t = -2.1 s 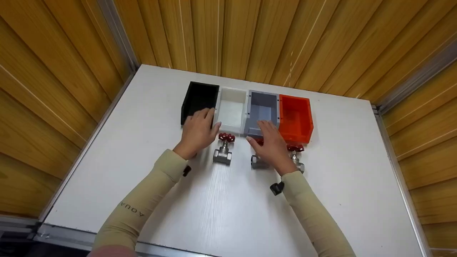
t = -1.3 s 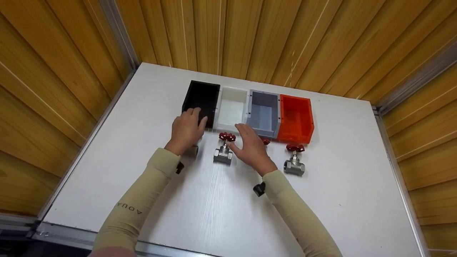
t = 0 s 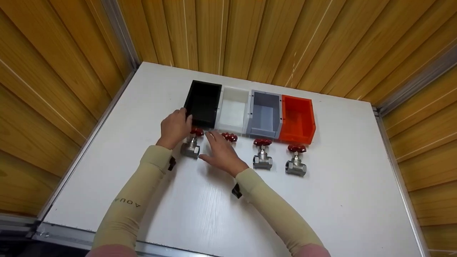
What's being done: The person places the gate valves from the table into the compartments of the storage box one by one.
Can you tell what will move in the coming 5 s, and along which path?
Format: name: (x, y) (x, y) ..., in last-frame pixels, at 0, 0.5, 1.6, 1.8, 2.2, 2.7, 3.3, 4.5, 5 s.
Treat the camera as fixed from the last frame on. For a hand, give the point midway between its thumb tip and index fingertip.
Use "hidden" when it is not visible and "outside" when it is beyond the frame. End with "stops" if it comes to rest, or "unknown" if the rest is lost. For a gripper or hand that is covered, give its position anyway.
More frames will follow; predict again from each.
metal gate valve with red handwheel: (192, 145) (192, 145) (192, 145) (192, 145) (190, 143) (190, 143) (192, 143) (197, 141) (198, 138)
right hand: (206, 146) (200, 146) (195, 145) (195, 144) (196, 144) (198, 143) (201, 140) (204, 141) (205, 139)

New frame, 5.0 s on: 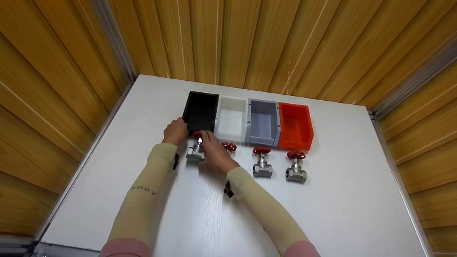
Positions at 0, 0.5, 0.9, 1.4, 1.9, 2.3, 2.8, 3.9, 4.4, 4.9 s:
metal gate valve with red handwheel: (197, 148) (198, 145) (198, 140) (198, 135) (199, 130) (200, 128) (200, 126) (200, 120) stops
right hand: (204, 149) (205, 145) (203, 141) (204, 136) (204, 131) (206, 129) (206, 127) (207, 121) stops

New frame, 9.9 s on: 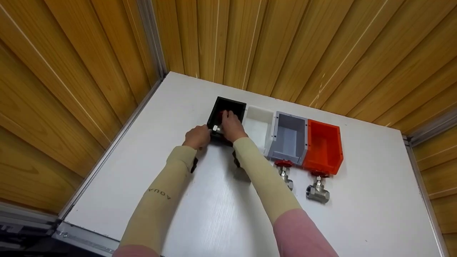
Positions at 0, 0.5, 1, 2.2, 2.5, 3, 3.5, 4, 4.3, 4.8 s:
left hand: (211, 136) (212, 136) (211, 138) (212, 130) (214, 122) (223, 125) (231, 127) (238, 130) (242, 132) (243, 134)
right hand: (228, 121) (228, 122) (228, 122) (233, 125) (237, 126) (242, 129) (246, 133) (252, 138) (255, 143) (253, 153)

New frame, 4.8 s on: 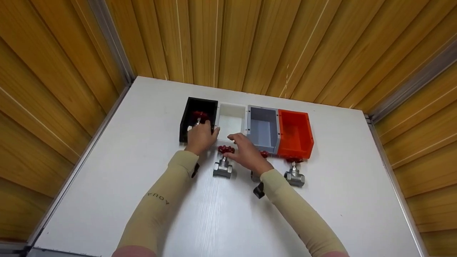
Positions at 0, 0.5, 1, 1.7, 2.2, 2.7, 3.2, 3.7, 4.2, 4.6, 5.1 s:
metal gate valve with red handwheel: (224, 162) (224, 162) (224, 162) (223, 162) (223, 162) (223, 162) (223, 163) (224, 163) (224, 161) (226, 156) (228, 152)
right hand: (229, 148) (228, 158) (229, 163) (230, 164) (230, 163) (232, 162) (231, 163) (230, 164) (230, 161) (232, 158) (234, 154)

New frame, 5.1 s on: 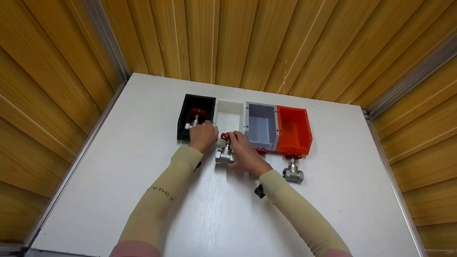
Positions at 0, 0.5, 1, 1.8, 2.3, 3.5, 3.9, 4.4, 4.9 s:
metal gate valve with red handwheel: (226, 150) (227, 145) (227, 141) (228, 137) (227, 133) (229, 125) stops
right hand: (232, 152) (232, 147) (233, 143) (233, 139) (232, 136) (235, 127) stops

